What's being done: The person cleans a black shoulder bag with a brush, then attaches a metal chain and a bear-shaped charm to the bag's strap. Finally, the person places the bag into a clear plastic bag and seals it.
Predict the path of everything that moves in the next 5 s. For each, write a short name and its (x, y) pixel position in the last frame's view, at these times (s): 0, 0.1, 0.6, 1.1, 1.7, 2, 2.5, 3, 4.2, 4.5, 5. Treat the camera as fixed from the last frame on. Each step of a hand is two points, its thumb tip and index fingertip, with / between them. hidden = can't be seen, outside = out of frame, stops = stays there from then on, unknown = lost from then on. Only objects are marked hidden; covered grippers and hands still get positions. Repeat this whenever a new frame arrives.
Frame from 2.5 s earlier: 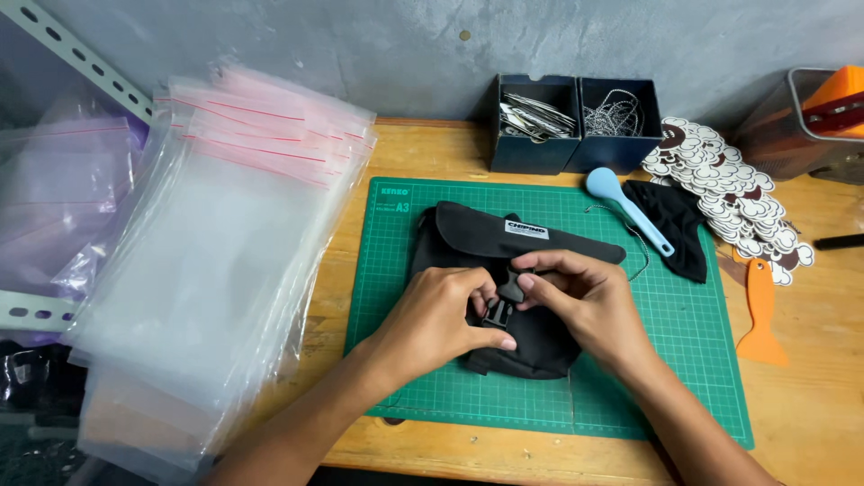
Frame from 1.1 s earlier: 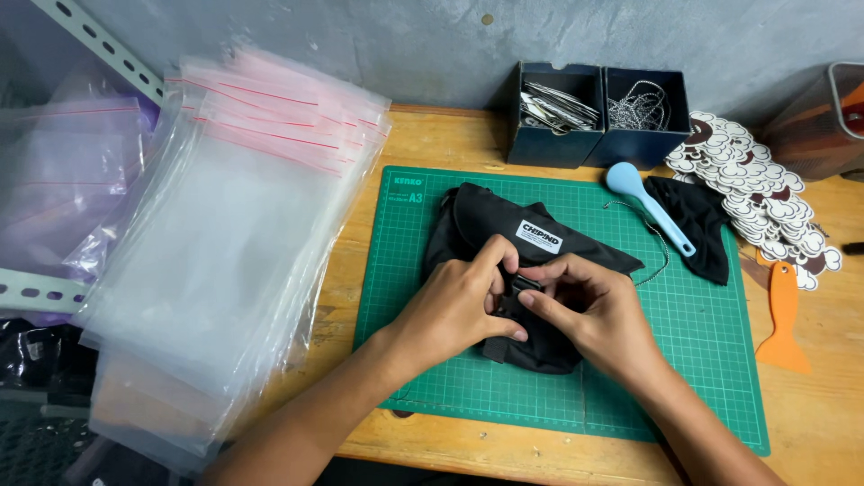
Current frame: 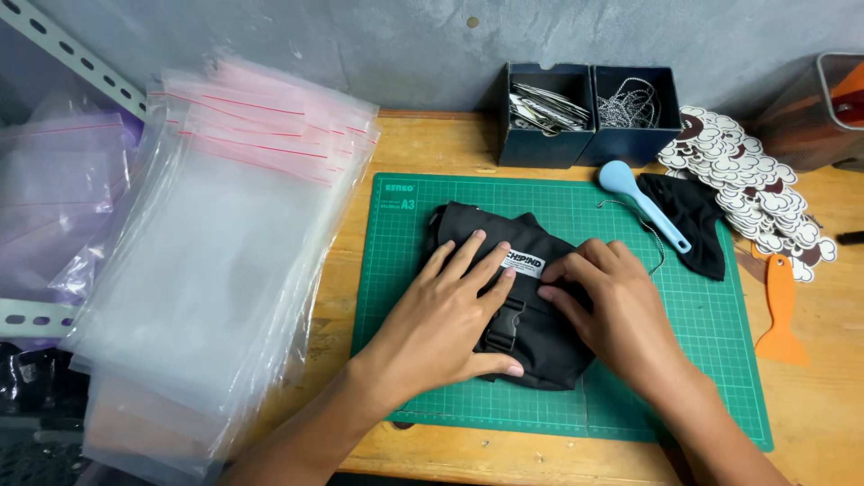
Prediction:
black shoulder bag: (513, 294) (513, 294) (521, 309) (534, 305) (527, 285) (530, 278) (515, 288) (526, 316) (529, 336) stops
metal ball chain: (656, 240) (656, 240) (656, 240) (656, 240) (656, 240) (656, 240) (656, 240) (656, 240) (597, 225) (580, 221) (578, 220)
left hand: (520, 373)/(512, 269) (519, 373)/(510, 277) (494, 403)/(511, 317) (526, 424)/(514, 328) (476, 338)/(494, 307) (499, 331)/(514, 263) (481, 366)/(485, 335) (474, 243)/(450, 218) (482, 261)/(485, 238) (482, 256)/(483, 237) (474, 241)/(484, 233)
right hand: (541, 293)/(549, 282) (542, 301)/(547, 284) (585, 240)/(565, 249) (593, 242)/(602, 237) (597, 222)/(585, 209) (590, 228)/(585, 200) (510, 318)/(490, 256) (553, 350)/(477, 329) (527, 249)/(529, 237) (498, 242)/(499, 239) (492, 241)/(491, 239)

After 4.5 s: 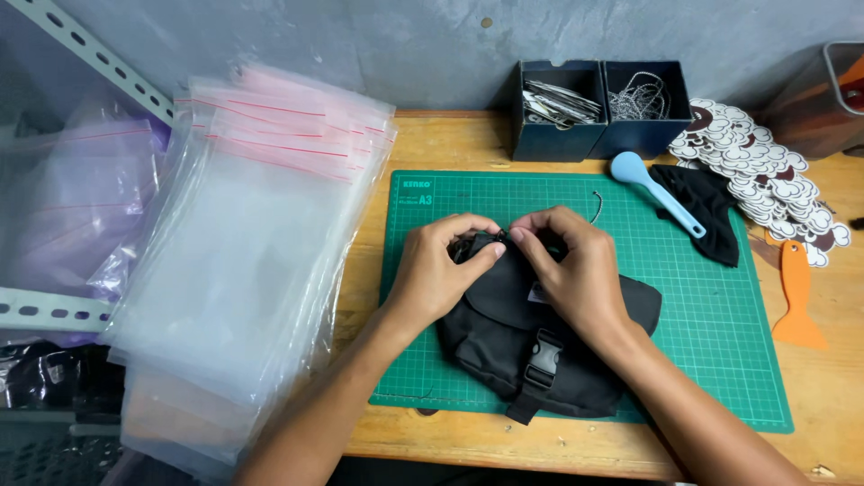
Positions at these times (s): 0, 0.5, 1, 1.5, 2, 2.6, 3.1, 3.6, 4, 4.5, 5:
black shoulder bag: (543, 327) (543, 323) (541, 324) (544, 324) (545, 325) (545, 325) (550, 330) (552, 328) (558, 331) (568, 331) (579, 326)
metal ball chain: (595, 211) (593, 209) (593, 211) (593, 214) (505, 222) (530, 228) (534, 217) (537, 220) (553, 225) (590, 208) (590, 201)
left hand: (499, 248)/(500, 229) (492, 234)/(501, 226) (495, 238)/(499, 224) (495, 233)/(504, 230) (493, 212)/(495, 215) (528, 233)/(529, 230) (524, 220)/(528, 232) (529, 224)/(528, 234) (542, 227)/(541, 236) (569, 213)/(576, 217) (573, 209)/(580, 208)
right hand: (515, 234)/(515, 231) (509, 232)/(508, 230) (507, 239)/(509, 224) (505, 242)/(507, 226) (523, 227)/(517, 212) (538, 218)/(536, 215) (628, 164)/(625, 165) (553, 221)/(541, 187) (553, 226)/(554, 224) (672, 149)/(670, 148) (687, 136)/(733, 111)

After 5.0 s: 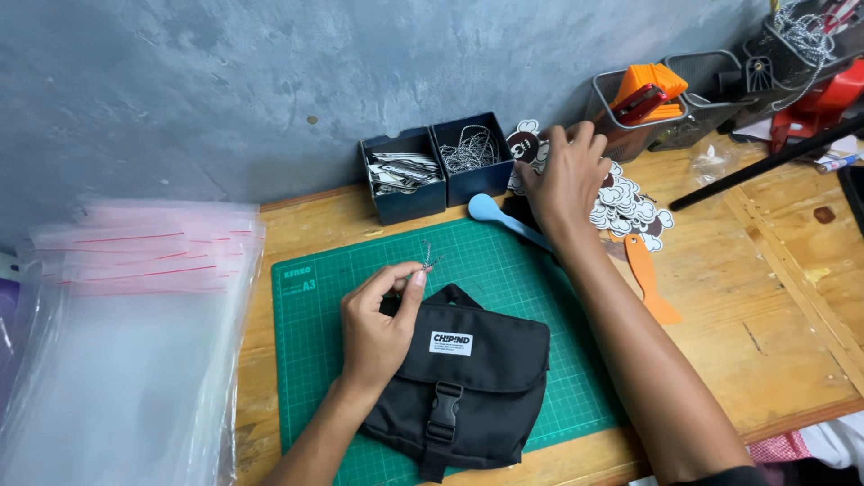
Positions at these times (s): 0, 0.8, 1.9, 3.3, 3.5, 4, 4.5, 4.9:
black shoulder bag: (452, 378) (430, 397) (416, 400) stops
metal ball chain: (425, 263) (370, 278) (365, 285) (373, 294) stops
brown and white skull-and-crossbones charm: hidden (418, 254) (418, 260) (414, 282) (414, 282) (407, 287) (399, 286) (401, 283)
left hand: (419, 271)/(427, 268) (363, 294)/(375, 292) (364, 297)/(367, 288) (369, 302)/(370, 297) (369, 302)/(370, 299) (367, 300)/(373, 297) stops
right hand: (523, 169)/(548, 143) (421, 248)/(408, 258) (424, 259)/(404, 238) (420, 276)/(418, 279) (419, 276)/(416, 280) (410, 279)/(408, 280) (399, 282)/(399, 282) (403, 280)/(403, 277)

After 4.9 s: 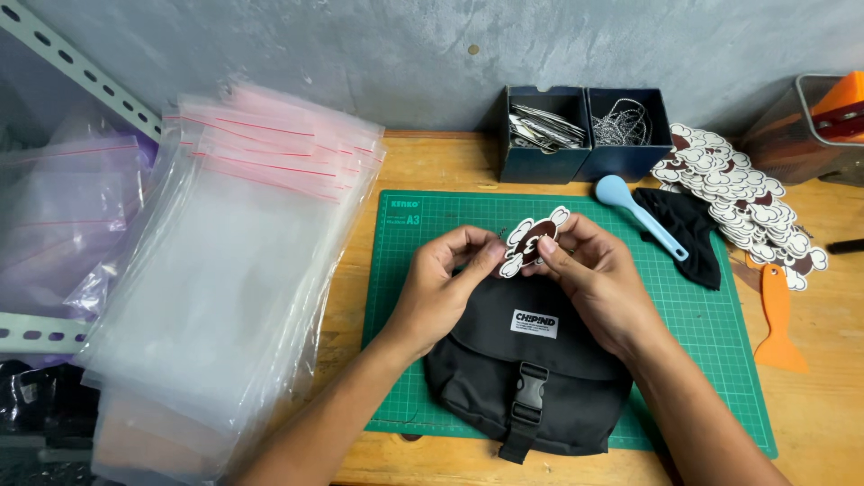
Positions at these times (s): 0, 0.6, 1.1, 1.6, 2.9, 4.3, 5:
metal ball chain: (504, 240) (498, 233) (499, 241) (514, 250) (517, 255) (515, 261) (526, 264)
brown and white skull-and-crossbones charm: (533, 242) (532, 246) (543, 240) (538, 244) (535, 250) (500, 308) (487, 316)
left hand: (501, 243)/(506, 248) (496, 242)/(502, 250) (495, 245)/(500, 249) (508, 256)/(508, 255) (510, 255)/(514, 256) (511, 261)/(518, 260) (510, 276)/(519, 265)
right hand: (539, 239)/(535, 236) (537, 244)/(536, 240) (552, 235)/(546, 232) (546, 239)/(536, 235) (544, 243)/(534, 241) (520, 258)/(523, 257) (544, 240)/(542, 245)

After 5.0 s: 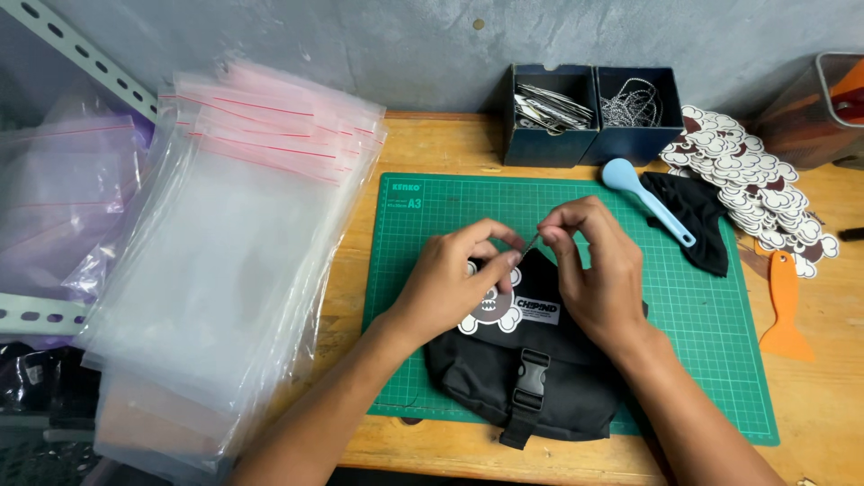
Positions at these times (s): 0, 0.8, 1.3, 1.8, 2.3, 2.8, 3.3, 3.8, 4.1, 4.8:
metal ball chain: (529, 247) (504, 241) (513, 234) (506, 236) (502, 240) (500, 242) (501, 244) (507, 236) (504, 232) (482, 255)
brown and white skull-and-crossbones charm: (489, 300) (491, 284) (509, 278) (512, 266) (511, 270) (514, 272) (507, 285) (508, 291) (502, 292) (491, 296)
left hand: (513, 260)/(522, 249) (492, 241)/(492, 236) (497, 270)/(518, 247) (493, 249)/(500, 238) (490, 240)/(495, 239) (485, 242)/(491, 253) (493, 242)/(497, 241) (495, 231)/(522, 213) (496, 229)/(511, 215) (450, 264)/(458, 255)
right hand: (548, 223)/(547, 228) (514, 240)/(516, 242) (514, 232)/(514, 240) (510, 240)/(502, 242) (509, 242)/(500, 246) (504, 242)/(498, 248) (507, 243)/(505, 242) (514, 235)/(515, 242) (507, 237)/(503, 239) (509, 261)/(500, 234)

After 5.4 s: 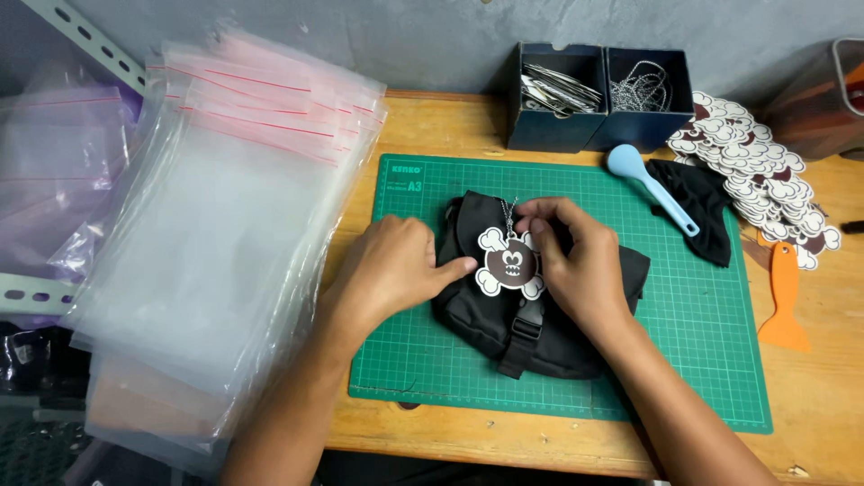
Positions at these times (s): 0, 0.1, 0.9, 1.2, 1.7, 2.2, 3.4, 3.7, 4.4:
black shoulder bag: (535, 290) (535, 288) (552, 274) (550, 274) (544, 276) (633, 309) (548, 284) stops
metal ball chain: (509, 216) (512, 212) (527, 195) (517, 197) (515, 197) (615, 223) (534, 203) (514, 198) (514, 198)
brown and white skull-and-crossbones charm: (510, 263) (511, 260) (524, 239) (504, 246) (497, 242) (581, 264) (497, 241) stops
clear plastic zip bag: (212, 242) (212, 242) (212, 242) (212, 242) (212, 242) (322, 217) (437, 183) (441, 156) (451, 149)
left hand: (468, 271)/(427, 278) (468, 273)/(430, 278) (464, 244)/(437, 261) (451, 233)/(437, 255) (464, 229)/(461, 232) (437, 199)/(404, 164) (498, 251)/(501, 260) (504, 280)/(502, 242) (472, 229)/(464, 240)
right hand: (536, 225)/(518, 211) (539, 223)/(520, 208) (547, 212)/(535, 195) (526, 223)/(522, 199) (544, 207)/(541, 201) (633, 240)/(626, 251) (535, 248)/(536, 229) (524, 236)/(526, 247) (532, 228)/(545, 245)

